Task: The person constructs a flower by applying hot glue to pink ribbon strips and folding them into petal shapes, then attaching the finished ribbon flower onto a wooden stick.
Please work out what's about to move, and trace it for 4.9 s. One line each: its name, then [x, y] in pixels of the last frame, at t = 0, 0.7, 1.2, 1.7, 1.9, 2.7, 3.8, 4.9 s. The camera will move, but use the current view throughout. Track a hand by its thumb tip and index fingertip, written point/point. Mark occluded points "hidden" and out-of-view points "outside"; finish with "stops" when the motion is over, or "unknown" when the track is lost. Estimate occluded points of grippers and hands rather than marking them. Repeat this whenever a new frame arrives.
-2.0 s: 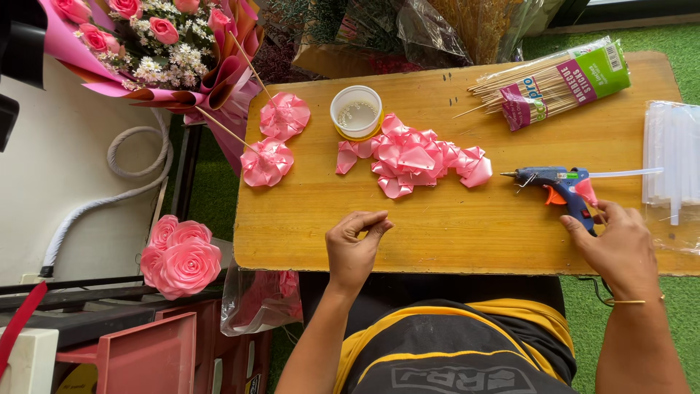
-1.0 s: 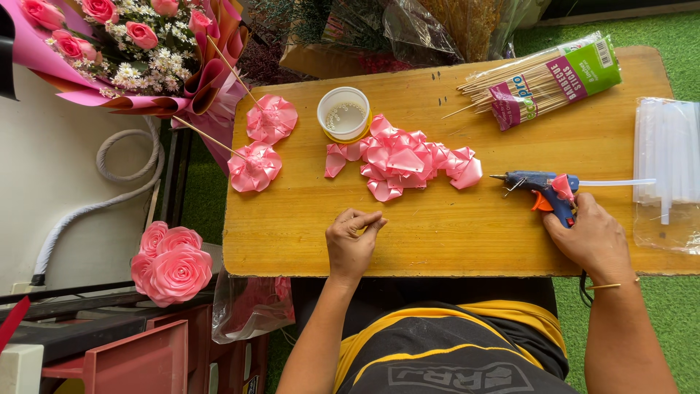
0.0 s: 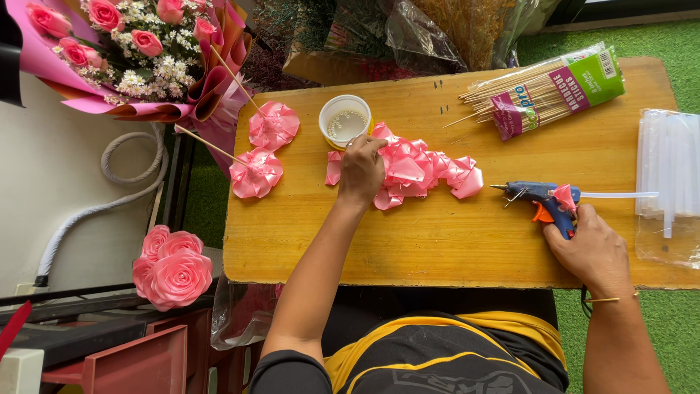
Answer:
blue hot glue gun: [544, 197] [543, 198] [543, 198] [553, 205] [553, 205] [553, 205] [553, 205] [546, 230]
small pink ribbon rose on a stick: [563, 197] [561, 197] [561, 197] [555, 228] [542, 288] [571, 294] [556, 300] [604, 231]
pink folded ribbon petal: [467, 182] [469, 170] [471, 184] [407, 249] [455, 272] [465, 274] [420, 264] [408, 249]
left hand: [371, 154]/[385, 141] [463, 183]/[462, 182] [453, 184]/[467, 176] [399, 254]/[406, 249] [444, 278]/[462, 275] [452, 270]/[459, 261] [418, 263]/[420, 252] [402, 254]/[405, 233]
right hand: [547, 226]/[575, 229] [547, 226]/[570, 227] [546, 227]/[570, 227] [563, 250]/[553, 243] [531, 293]/[514, 290] [494, 288]/[487, 281] [487, 292]/[498, 296] [529, 276]/[554, 274]

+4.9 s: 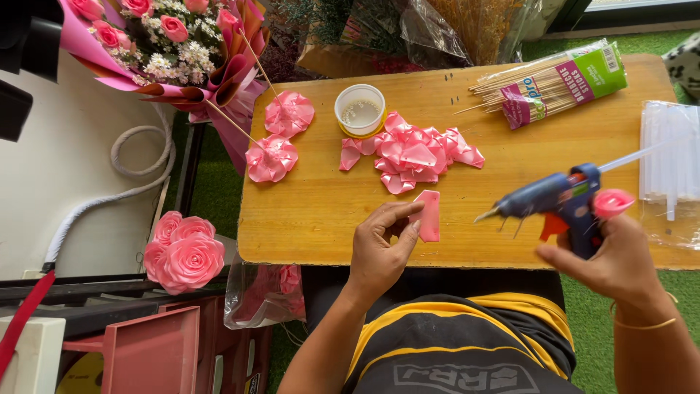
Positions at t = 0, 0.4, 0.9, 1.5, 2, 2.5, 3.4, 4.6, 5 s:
blue hot glue gun: [558, 199] [522, 219] [523, 210] [537, 186] [540, 180] stops
small pink ribbon rose on a stick: [612, 204] [561, 241] [561, 234] [565, 187] [554, 166] [515, 236] [468, 241] [460, 248] [459, 249]
pink folded ribbon petal: [428, 216] [431, 220] [435, 228] [431, 236] [418, 240] [459, 236] [458, 255] [461, 268] [459, 268]
left hand: [420, 224]/[423, 204] [423, 227]/[427, 208] [427, 236]/[433, 219] [425, 244]/[429, 220] [414, 242]/[410, 222] [448, 246]/[453, 224] [455, 261]/[465, 232] [458, 267]/[455, 220] [451, 265]/[457, 227]
right hand: [540, 249]/[564, 247] [521, 250]/[535, 231] [523, 238]/[547, 240] [533, 220]/[552, 215] [560, 184]/[558, 186] [517, 250]/[505, 252] [481, 257]/[469, 260] [473, 261]/[451, 257] [473, 263]/[458, 264]

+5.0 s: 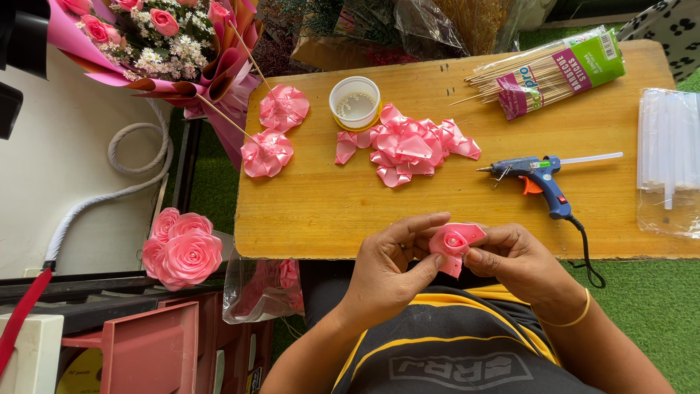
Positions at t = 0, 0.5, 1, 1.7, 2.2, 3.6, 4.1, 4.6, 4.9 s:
small pink ribbon rose on a stick: [453, 241] [458, 239] [449, 239] [438, 230] [435, 229] [457, 246] [445, 248] [444, 245] [467, 212]
pink folded ribbon petal: [453, 260] [446, 255] [450, 258] [460, 230] [447, 232] hidden hidden hidden hidden
left hand: [444, 257]/[450, 219] [441, 258]/[450, 229] [446, 259]/[445, 212] [455, 239]/[434, 191] [441, 232]/[430, 189] [475, 261]/[432, 202] [467, 258]/[453, 247] [453, 250]/[447, 246] [451, 236]/[443, 203]
right hand: [467, 255]/[452, 257] [471, 255]/[457, 258] [465, 254]/[451, 255] [461, 249]/[448, 243] [457, 242]/[452, 229] [466, 261]/[456, 251] [458, 262]/[447, 257] [448, 257]/[445, 253] [474, 232]/[473, 238]

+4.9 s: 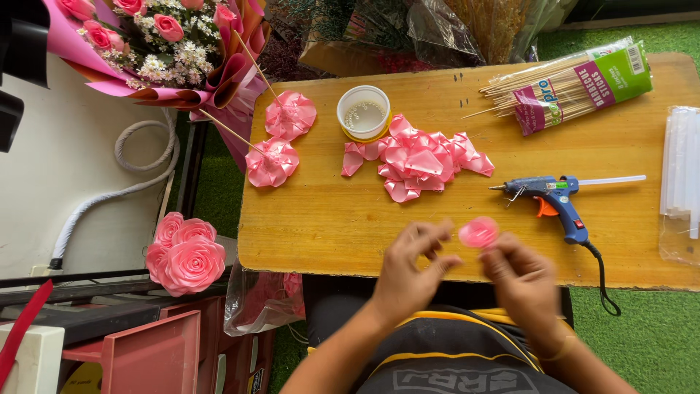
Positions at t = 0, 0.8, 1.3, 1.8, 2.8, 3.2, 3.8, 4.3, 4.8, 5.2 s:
blue hot glue gun: [549, 189] [549, 188] [525, 214] [517, 225] [527, 202] [556, 190] [555, 197] stops
small pink ribbon rose on a stick: [478, 233] [571, 177] [559, 201] [544, 216] [558, 189] [580, 171] [545, 218] [499, 252] [486, 259] [483, 266]
pink folded ribbon petal: [423, 162] [424, 181] [428, 211] [420, 220] [423, 236] [409, 231] [435, 241] [461, 261] [459, 284] [460, 285]
left hand: [461, 260]/[454, 226] [416, 187]/[421, 170] [420, 219]/[420, 197] [412, 229]/[410, 204] [413, 243]/[419, 222] [412, 237]/[408, 211] [434, 250]/[436, 226] [453, 275]/[469, 241] [448, 284]/[477, 249] [449, 288]/[479, 250]
right hand: [485, 255]/[483, 262] [555, 220]/[562, 211] [510, 246]/[539, 225] [510, 251]/[536, 242] [523, 231]/[553, 231] [549, 208]/[573, 205] [545, 246]/[534, 239] [502, 269]/[492, 267] [490, 275]/[492, 288] [488, 279]/[480, 285]

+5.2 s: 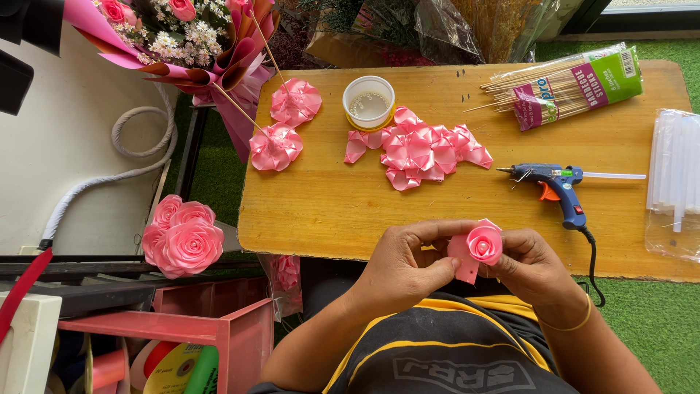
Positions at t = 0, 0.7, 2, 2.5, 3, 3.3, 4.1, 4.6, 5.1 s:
small pink ribbon rose on a stick: [485, 244] [482, 245] [448, 235] [458, 248] [477, 246] [485, 258] [466, 253] [456, 245] [557, 206]
pink folded ribbon petal: [465, 258] [471, 263] [461, 238] hidden hidden hidden hidden hidden hidden
left hand: [453, 262]/[484, 226] [463, 288]/[473, 200] [459, 237]/[443, 195] [477, 260]/[444, 195] [493, 270]/[484, 246] [492, 276]/[483, 258] [480, 270]/[480, 255] [474, 260]/[478, 245] [387, 187]/[388, 187]
right hand: [488, 259]/[480, 266] [488, 253]/[481, 258] [472, 254]/[468, 243] [477, 265]/[479, 254] [486, 268]/[493, 253] [485, 276]/[483, 265] [475, 273]/[476, 262] [472, 266]/[473, 252] [533, 231]/[549, 245]

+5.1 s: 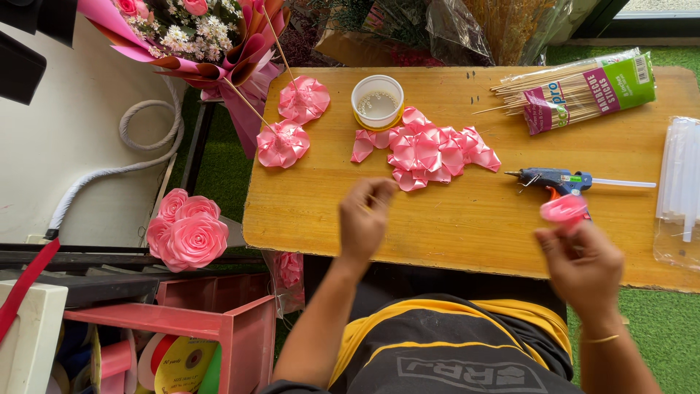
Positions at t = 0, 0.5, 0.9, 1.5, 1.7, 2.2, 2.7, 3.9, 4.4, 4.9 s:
blue hot glue gun: [561, 182] [557, 184] [558, 195] [543, 205] [539, 205] [546, 210] [543, 213] [537, 208] [517, 213] [511, 214]
small pink ribbon rose on a stick: [564, 211] [570, 186] [573, 188] [575, 196] [571, 198] [580, 206] [574, 208] [571, 206] [544, 211] [538, 213]
pink folded ribbon petal: [381, 139] [379, 136] [386, 151] [401, 186] [384, 192] [376, 189] [369, 187] stops
pink folded ribbon petal: hidden hidden hidden hidden hidden hidden hidden [407, 174] [427, 198] [431, 204]
pile of pink ribbon petals: [430, 150] [430, 150] [430, 150] [430, 150] [430, 150] [432, 150] [437, 152] [445, 163] stops
left hand: [394, 186]/[394, 187] [378, 154]/[389, 131] [379, 155]/[388, 150] [399, 193]/[397, 174] [382, 192]/[384, 180] [394, 168]/[410, 147] [447, 189]/[436, 142] [409, 178]/[407, 153] [420, 206]/[426, 189] [425, 213]/[432, 195]
right hand: [539, 235]/[555, 251] [550, 211]/[572, 210] [563, 224]/[573, 217] [520, 237]/[547, 235] [517, 238]/[544, 236] [525, 243]/[548, 240] [522, 243]/[542, 236] [516, 241]/[538, 237] [497, 239]/[531, 208] [502, 238]/[528, 219]

